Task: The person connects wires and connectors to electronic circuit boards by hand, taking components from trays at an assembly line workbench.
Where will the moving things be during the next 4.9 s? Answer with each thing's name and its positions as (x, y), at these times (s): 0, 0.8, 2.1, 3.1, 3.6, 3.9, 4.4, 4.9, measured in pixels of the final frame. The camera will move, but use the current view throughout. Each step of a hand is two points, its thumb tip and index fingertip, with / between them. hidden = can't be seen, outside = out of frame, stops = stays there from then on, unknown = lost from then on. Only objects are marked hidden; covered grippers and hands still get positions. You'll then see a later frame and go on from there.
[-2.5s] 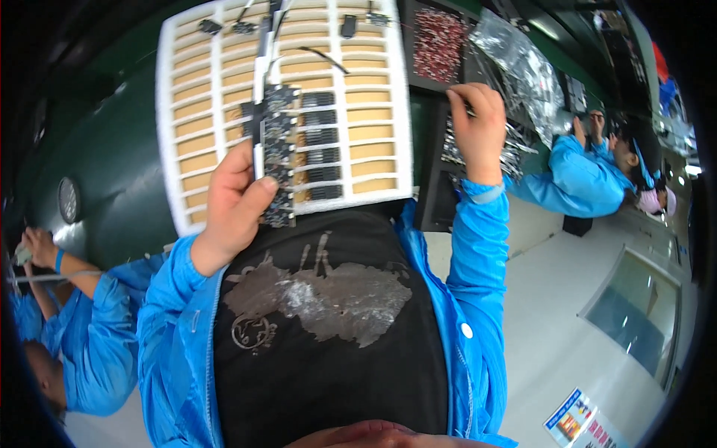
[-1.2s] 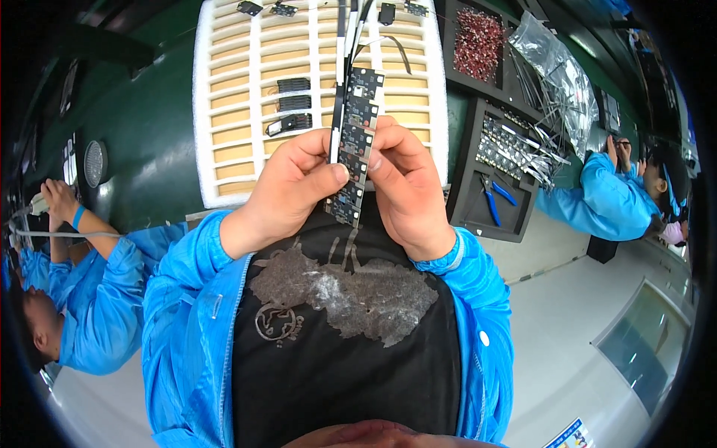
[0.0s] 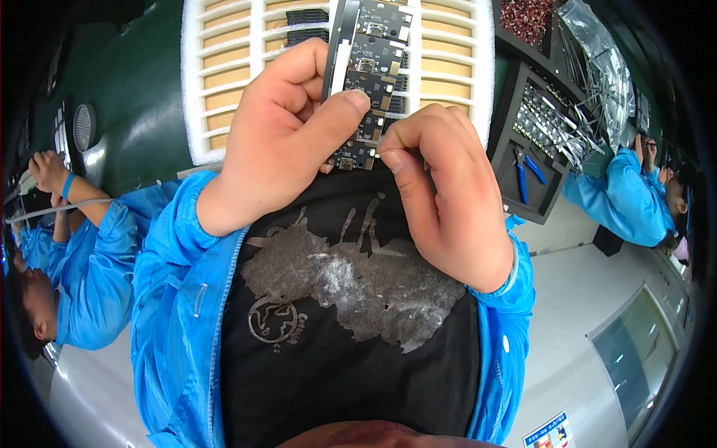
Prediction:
stack of black circuit boards with ribbon cables: (369, 84) (352, 75) (336, 46) (354, 59) (361, 64) (376, 63) (376, 71) (379, 73)
thin red wire with white connector: (379, 155) (378, 141) hidden hidden (403, 150) (410, 149) hidden hidden
thin red wire with white connector: hidden hidden hidden (552, 16) (530, 40) (421, 107) (391, 131) (391, 131)
left hand: (363, 96)/(364, 86) (349, 77)/(356, 61) (327, 76)/(343, 43) (347, 93)/(358, 61) (352, 97)/(370, 64) (364, 96)/(377, 66) (363, 112)/(371, 77) (368, 118)/(372, 83)
right hand: (402, 153)/(400, 148) (393, 142)/(399, 134) (522, 84)/(536, 66) (555, 18)/(552, 20) (541, 49)/(534, 28) (432, 110)/(429, 96) (404, 139)/(402, 129) (409, 138)/(408, 128)

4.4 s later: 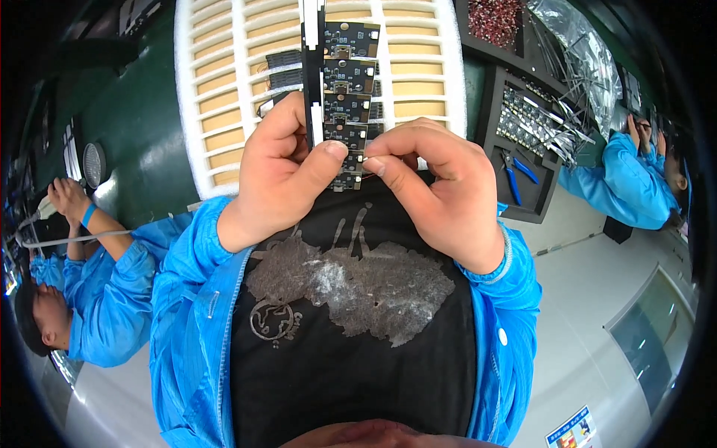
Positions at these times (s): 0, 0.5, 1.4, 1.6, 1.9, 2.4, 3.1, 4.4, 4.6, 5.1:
stack of black circuit boards with ribbon cables: (346, 106) (348, 109) (330, 101) (325, 102) (327, 105) (330, 109) (353, 117) (416, 131) (425, 133) (352, 100)
left hand: (339, 145)/(343, 112) (343, 150)/(344, 118) (346, 164)/(322, 138) (354, 181)/(325, 121) (333, 154)/(320, 126) (339, 161)/(324, 125) (347, 165)/(330, 156) unknown
right hand: (379, 164)/(376, 155) (384, 163)/(381, 155) (388, 156)/(384, 149) (386, 154)/(382, 146) (393, 157)/(387, 149) (387, 167)/(383, 161) (380, 179)/(381, 166) (411, 155)/(410, 154) (415, 154)/(415, 150) (374, 138)/(384, 124)

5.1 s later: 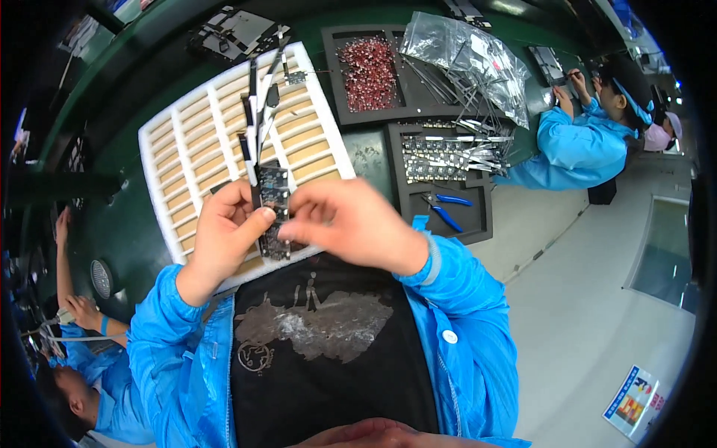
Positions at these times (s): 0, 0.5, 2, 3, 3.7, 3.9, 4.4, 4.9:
stack of black circuit boards with ribbon cables: (272, 209) (263, 228) (269, 234) (275, 222) (287, 233) (288, 235) stops
thin red wire with white connector: hidden (297, 267) (300, 275) (309, 269) (322, 277) stops
thin red wire with white connector: hidden hidden (300, 268) (307, 262) (315, 264) (319, 268) stops
thin red wire with white connector: hidden (377, 84) (375, 70) (298, 212) (306, 244) (307, 238) stops
left hand: (268, 212)/(265, 203) (259, 228)/(254, 223) (267, 233)/(262, 228) (270, 215)/(272, 209) (281, 215)/(291, 205) stops
right hand: (290, 231)/(297, 218) (382, 90)/(386, 85) (380, 73)/(379, 64) (314, 211)/(311, 208) (339, 258)/(312, 242) (338, 255)/(313, 236) (339, 255)/(312, 237) (335, 257)/(308, 241)

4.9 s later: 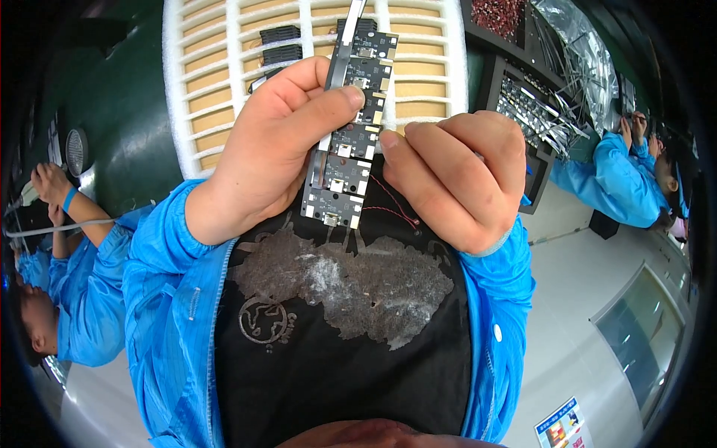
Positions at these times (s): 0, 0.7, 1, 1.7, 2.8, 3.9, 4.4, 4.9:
stack of black circuit boards with ribbon cables: (351, 125) (353, 120) (353, 117) (347, 116) (343, 116) (281, 87) (296, 90) (350, 128)
thin red wire with white connector: (388, 211) (391, 207) (395, 206) (391, 205) hidden (328, 165) (343, 174) (349, 228)
thin red wire with white connector: (388, 192) (391, 190) (394, 191) (391, 191) hidden hidden (342, 167) (377, 197)
thin red wire with white connector: (381, 132) (380, 138) (383, 138) (378, 138) (361, 150) hidden hidden hidden
thin red wire with white connector: hidden hidden hidden hidden hidden (525, 33) (533, 36) (391, 116)
left hand: (356, 89)/(373, 84) (359, 100)/(356, 86) (356, 104)/(347, 90) (349, 100)/(342, 87) (344, 121)/(321, 105) (272, 79)/(278, 65) (294, 89)/(304, 60) (352, 129)/(372, 103)
right hand: (414, 179)/(399, 142) (393, 153)/(392, 134) (387, 158)/(391, 135) (390, 151)/(388, 123) (386, 161)/(383, 153) (529, 35)/(533, 38) (538, 44)/(539, 42) (390, 128)/(386, 112)

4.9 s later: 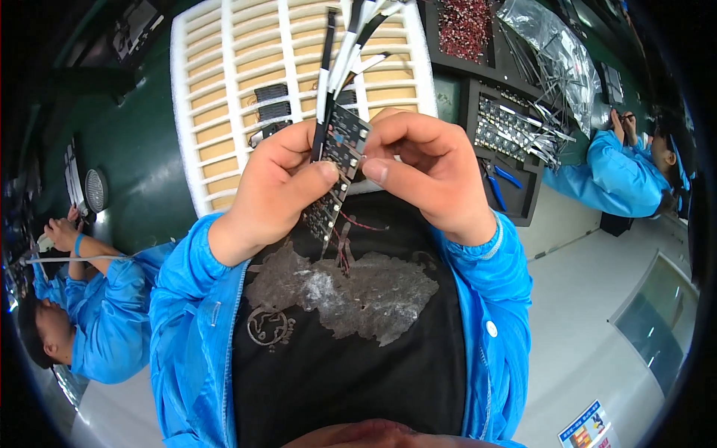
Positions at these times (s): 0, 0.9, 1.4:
stack of black circuit boards with ribbon cables: (335, 170) (335, 157) (339, 153)
thin red wire with white connector: (342, 251) (356, 229) (361, 217)
thin red wire with white connector: (363, 224) (354, 217) (361, 208)
thin red wire with white connector: (365, 158) (384, 151) (365, 153)
left hand: (337, 171)/(352, 148) (333, 152)/(348, 133) (340, 144)/(343, 134)
right hand: (366, 167)/(361, 155) (394, 147)/(397, 139) (387, 163)/(382, 155)

